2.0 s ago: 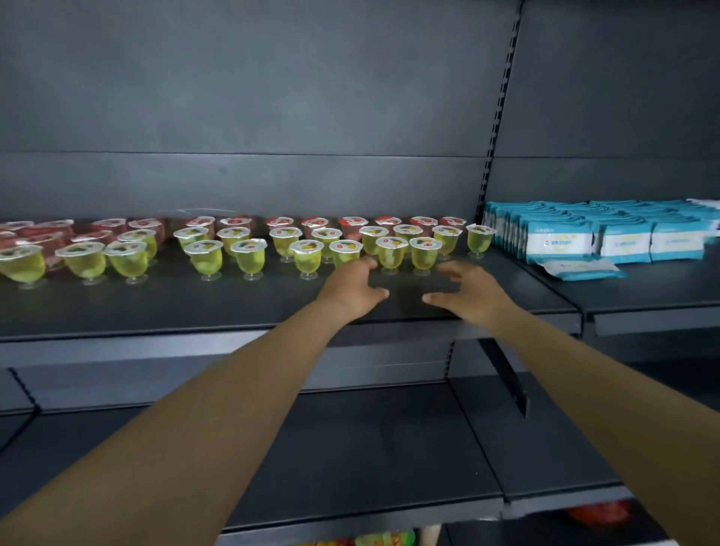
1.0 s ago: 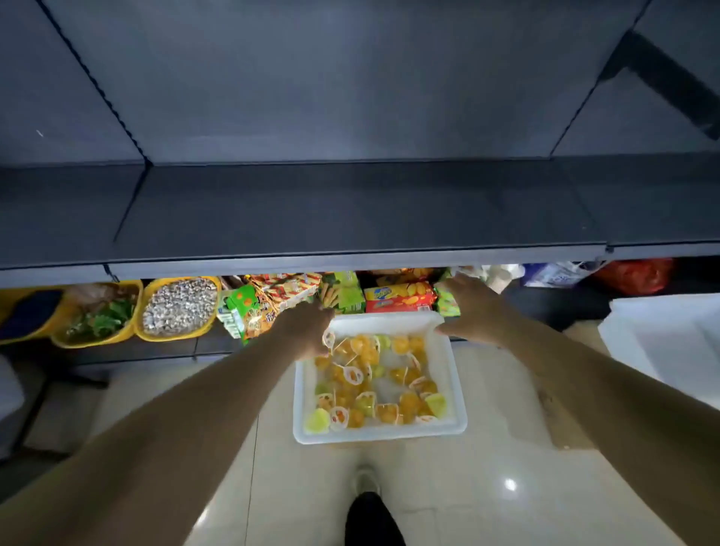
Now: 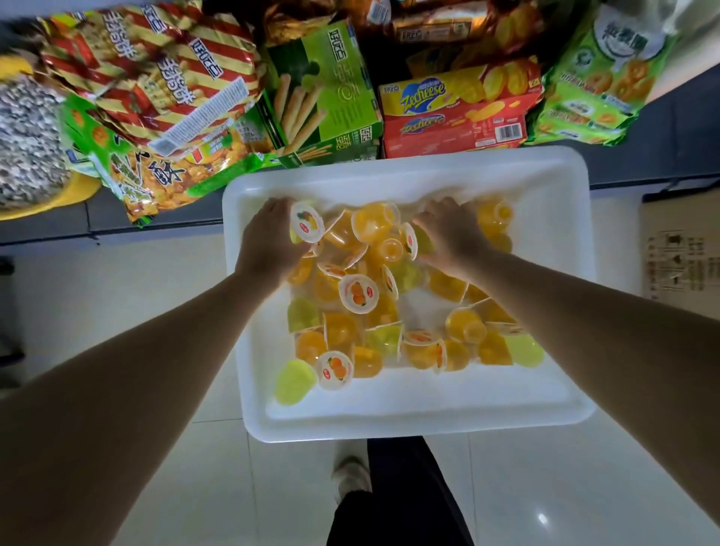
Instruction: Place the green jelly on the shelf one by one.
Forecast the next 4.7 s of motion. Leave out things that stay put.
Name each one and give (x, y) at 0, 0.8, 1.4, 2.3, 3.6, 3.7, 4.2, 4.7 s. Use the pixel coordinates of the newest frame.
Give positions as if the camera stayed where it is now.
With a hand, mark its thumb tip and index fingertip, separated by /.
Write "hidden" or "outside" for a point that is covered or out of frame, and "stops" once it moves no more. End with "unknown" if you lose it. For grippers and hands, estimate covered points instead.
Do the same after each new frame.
green jelly cup: (305, 223) (363, 280) hidden hidden hidden hidden hidden hidden
green jelly cup: (419, 240) (671, 273) hidden hidden hidden hidden hidden hidden
left hand: (315, 242)/(294, 203) (433, 328)/(351, 246) unknown
right hand: (415, 249)/(414, 210) (617, 331)/(658, 222) unknown

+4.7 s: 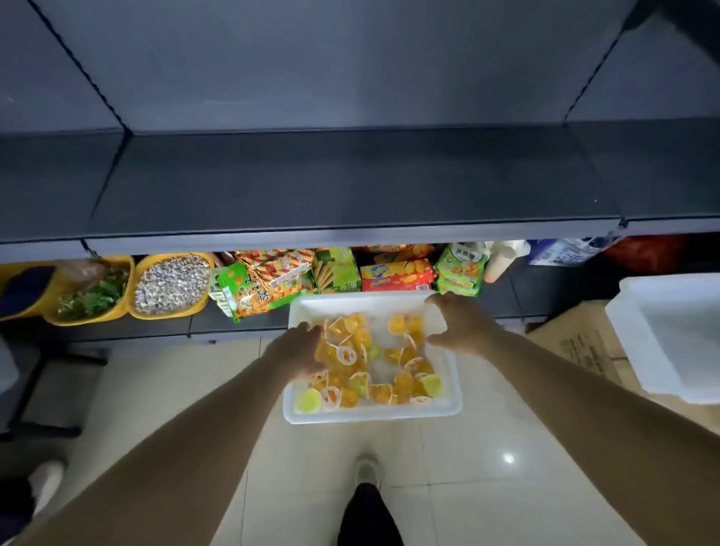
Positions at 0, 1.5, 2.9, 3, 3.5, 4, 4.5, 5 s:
green jelly cup: (308, 401) hidden (323, 392) (325, 385) (300, 318) outside hidden outside
green jelly cup: (374, 352) (370, 359) (371, 363) (371, 359) (345, 297) outside hidden outside
left hand: (328, 366)/(321, 327) (321, 399)/(324, 382) (332, 395)/(314, 391) (334, 386)/(317, 385) (308, 324)/(308, 319) outside unknown
right hand: (422, 338)/(426, 297) (370, 368)/(364, 347) (368, 375)/(372, 354) (368, 372)/(373, 351) (341, 313)/(346, 297) outside/(20, 80) unknown

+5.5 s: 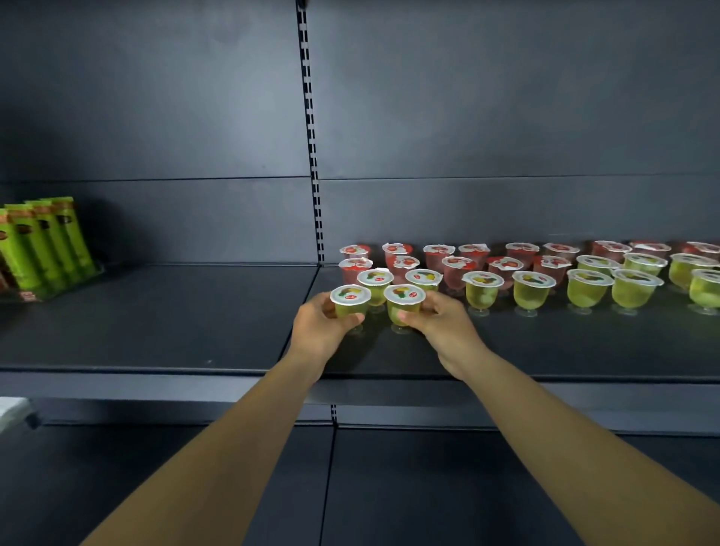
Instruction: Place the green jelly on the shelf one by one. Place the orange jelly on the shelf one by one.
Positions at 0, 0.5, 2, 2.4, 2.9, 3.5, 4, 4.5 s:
left hand: (362, 318)/(345, 298) (385, 368)/(355, 331) outside outside outside outside outside outside
right hand: (396, 312)/(399, 292) (508, 355)/(509, 319) outside outside outside outside outside outside

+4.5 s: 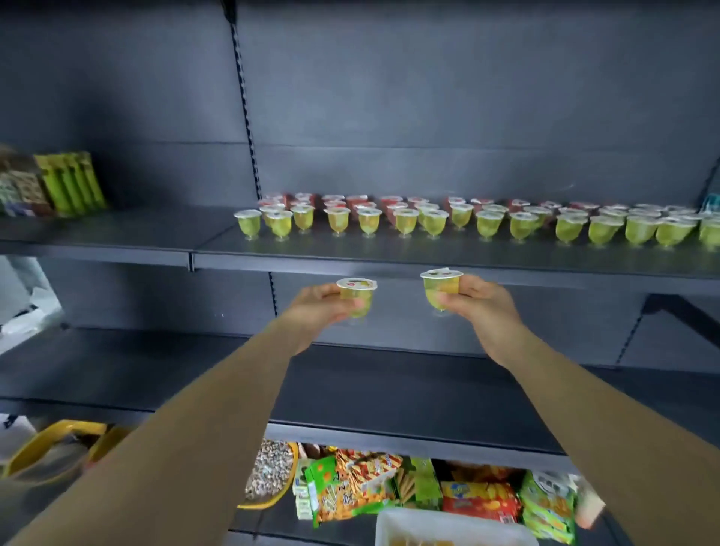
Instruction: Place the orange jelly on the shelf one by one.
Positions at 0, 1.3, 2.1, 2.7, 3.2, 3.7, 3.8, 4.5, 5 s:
green jelly cup: (357, 296) (313, 223) stops
green jelly cup: (441, 288) (353, 224) stops
left hand: (363, 309)/(362, 296) (319, 227)/(314, 222) (309, 321)/(316, 283) outside/(374, 512) outside outside outside outside outside
right hand: (433, 300)/(435, 280) (347, 234)/(355, 220) (401, 317)/(419, 278) outside/(487, 517) outside outside outside outside outside

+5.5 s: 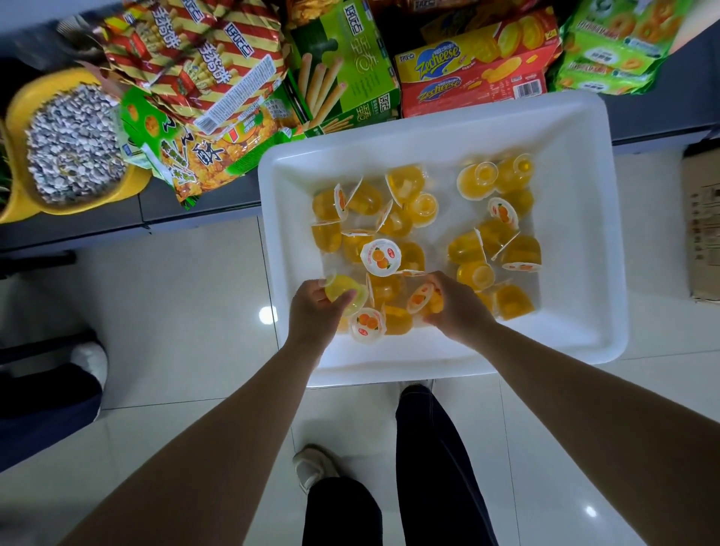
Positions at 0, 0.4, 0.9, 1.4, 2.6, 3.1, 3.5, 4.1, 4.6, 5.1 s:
orange jelly cup: (425, 299) (447, 297) hidden hidden hidden hidden hidden hidden hidden hidden
left hand: (353, 285)/(331, 279) (359, 286)/(352, 285) unknown
right hand: (419, 313)/(423, 278) (430, 303)/(451, 285) unknown

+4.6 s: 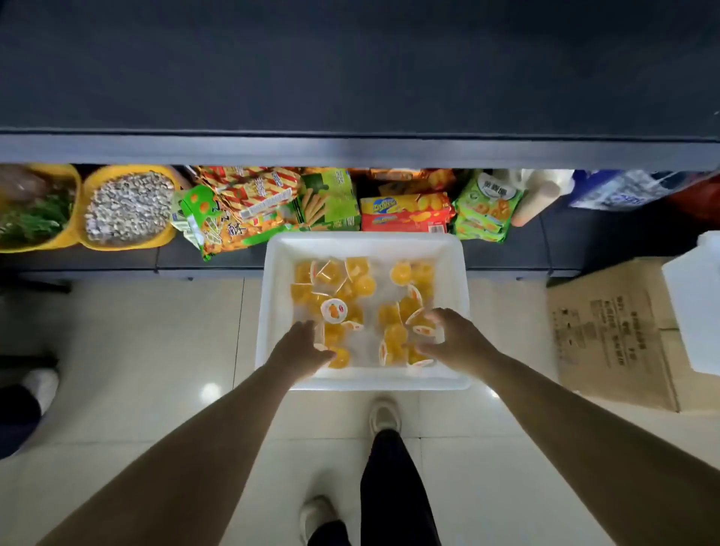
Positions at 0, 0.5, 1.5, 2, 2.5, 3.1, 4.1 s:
orange jelly cup: (332, 333) (332, 333) (331, 330) (314, 316) hidden hidden hidden
orange jelly cup: (391, 352) (393, 349) (383, 351) (390, 318) hidden hidden hidden
left hand: (339, 352)/(319, 327) (343, 330)/(325, 327) (344, 333)/(323, 320) (324, 308)/(309, 290) unknown
right hand: (416, 346)/(419, 316) (394, 353)/(397, 344) (377, 357)/(382, 339) (375, 329)/(384, 312) unknown

